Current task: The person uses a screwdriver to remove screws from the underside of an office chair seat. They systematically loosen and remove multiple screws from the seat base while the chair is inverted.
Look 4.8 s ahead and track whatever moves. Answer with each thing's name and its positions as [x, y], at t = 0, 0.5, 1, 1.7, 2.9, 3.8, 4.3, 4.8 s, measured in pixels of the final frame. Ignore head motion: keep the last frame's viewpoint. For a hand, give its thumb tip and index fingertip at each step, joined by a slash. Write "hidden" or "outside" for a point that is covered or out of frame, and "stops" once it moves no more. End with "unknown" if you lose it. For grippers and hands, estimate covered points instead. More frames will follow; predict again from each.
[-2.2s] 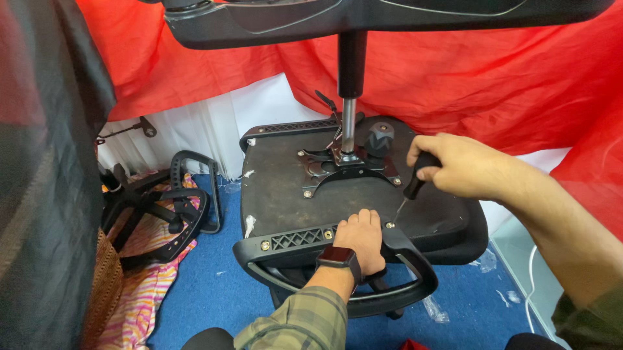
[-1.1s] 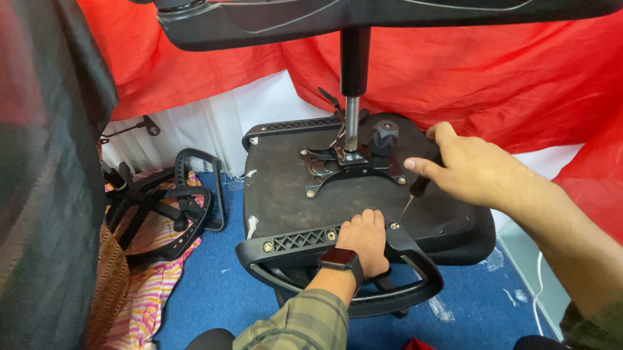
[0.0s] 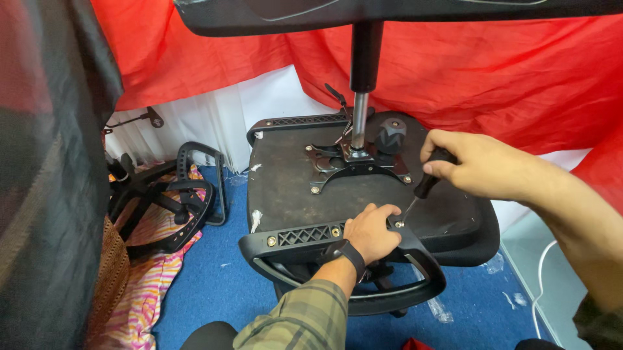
black-handled screwdriver: [423, 189] [420, 189] [421, 191] [423, 185] [430, 186] [429, 187] [436, 189] [434, 189]
left hand: [393, 238]/[397, 214] [394, 225]/[393, 220] [399, 230]/[395, 223] [400, 227]/[396, 220] [405, 230]/[393, 219] [405, 233]/[396, 220] stops
right hand: [421, 171]/[424, 162] [421, 182]/[417, 170] [420, 183]/[413, 154] [426, 160]/[445, 157] [428, 162]/[452, 148] [428, 168]/[441, 145] [444, 160]/[469, 156] [442, 174]/[447, 166]

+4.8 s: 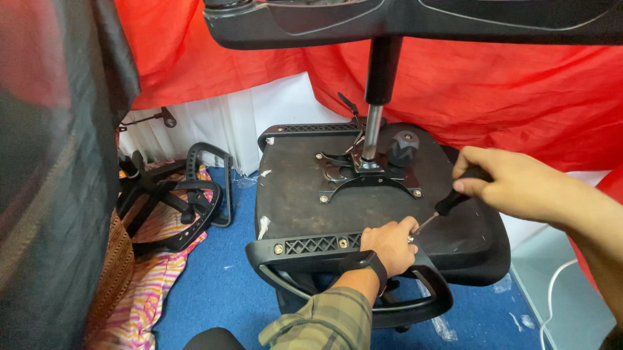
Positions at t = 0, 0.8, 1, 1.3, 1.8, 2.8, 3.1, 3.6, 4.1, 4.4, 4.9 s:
left hand: [415, 251]/[413, 232] [414, 251]/[410, 233] [415, 250]/[412, 233] [414, 249]/[409, 235] [415, 244]/[406, 231] [414, 242]/[410, 229] [412, 242]/[402, 230] stops
right hand: [456, 190]/[461, 181] [460, 176]/[484, 175] [449, 192]/[453, 177] [444, 175]/[471, 173] [444, 176]/[471, 173] [445, 171]/[470, 174] [442, 181]/[444, 171] [448, 192]/[445, 190] [446, 191]/[448, 181] [451, 170]/[480, 165] [464, 181]/[489, 178]

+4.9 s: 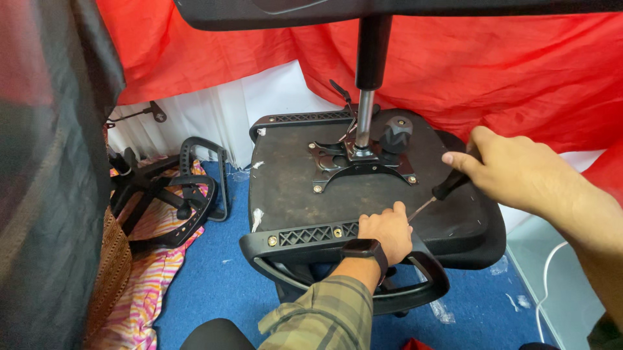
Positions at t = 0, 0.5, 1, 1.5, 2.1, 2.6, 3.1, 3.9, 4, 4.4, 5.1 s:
black-handled screwdriver: [443, 191] [446, 190] [435, 191] [437, 191] [437, 188] [439, 189] [432, 189] [429, 187] [434, 187] [432, 187] [443, 148]
silver screw: hidden hidden hidden [408, 225] [407, 224] [407, 226] [406, 225] [406, 223] [405, 223] [381, 213] [345, 198]
left hand: [410, 230]/[398, 218] [409, 231]/[397, 219] [410, 232]/[403, 221] [410, 230]/[400, 220] [410, 232]/[410, 219] [409, 232]/[401, 220] [409, 232]/[402, 219] [407, 231]/[402, 216] [407, 231]/[401, 216] [407, 229]/[400, 217] [339, 188]/[344, 193]
right hand: [461, 166]/[486, 161] [456, 162]/[486, 159] [441, 160]/[470, 156] [449, 168]/[476, 159] [441, 170]/[447, 163] [439, 175]/[440, 162] [431, 183]/[427, 151] [433, 183]/[430, 148] [440, 168]/[454, 153] [452, 174]/[441, 168] [488, 121]/[484, 125]

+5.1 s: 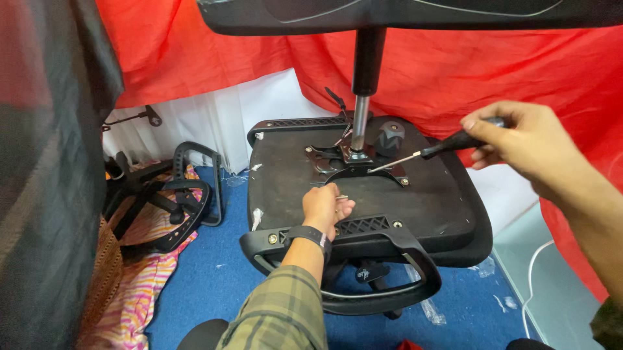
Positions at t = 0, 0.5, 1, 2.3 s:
black-handled screwdriver: [433, 151] [406, 189] [410, 182] [392, 184]
black office chair: [359, 193] [359, 193] [362, 192] [344, 203]
left hand: [336, 188]/[341, 193] [310, 202]/[305, 203] [329, 255]/[318, 223] [419, 269]/[395, 241]
right hand: [474, 126]/[470, 129] [439, 178]/[435, 182] [425, 175]/[419, 166] [401, 173]/[405, 165]

